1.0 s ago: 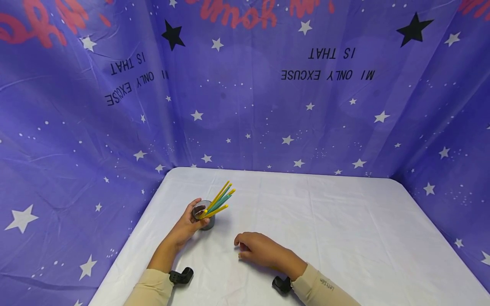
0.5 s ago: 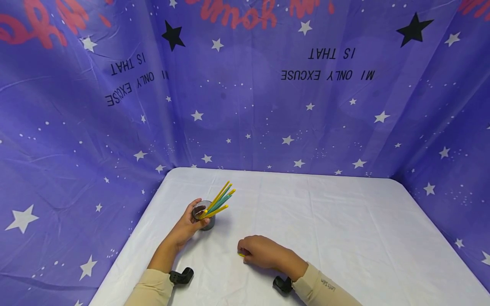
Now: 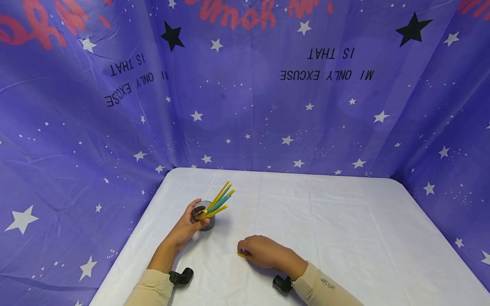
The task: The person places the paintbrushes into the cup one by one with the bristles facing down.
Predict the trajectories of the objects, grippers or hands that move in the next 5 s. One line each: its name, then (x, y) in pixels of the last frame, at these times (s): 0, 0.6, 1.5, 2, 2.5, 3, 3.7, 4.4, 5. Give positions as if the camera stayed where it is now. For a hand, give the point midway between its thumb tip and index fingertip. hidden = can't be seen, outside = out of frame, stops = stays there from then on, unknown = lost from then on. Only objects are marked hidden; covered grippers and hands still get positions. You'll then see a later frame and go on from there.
thin yellow paintbrush: (243, 256) (263, 250) (250, 218) (242, 201) (233, 200) (225, 204) (224, 203) (220, 204) (214, 211)
right hand: (244, 259) (242, 242) (251, 204) (255, 191) (247, 192) (237, 196) (238, 194) (232, 197) (221, 204)

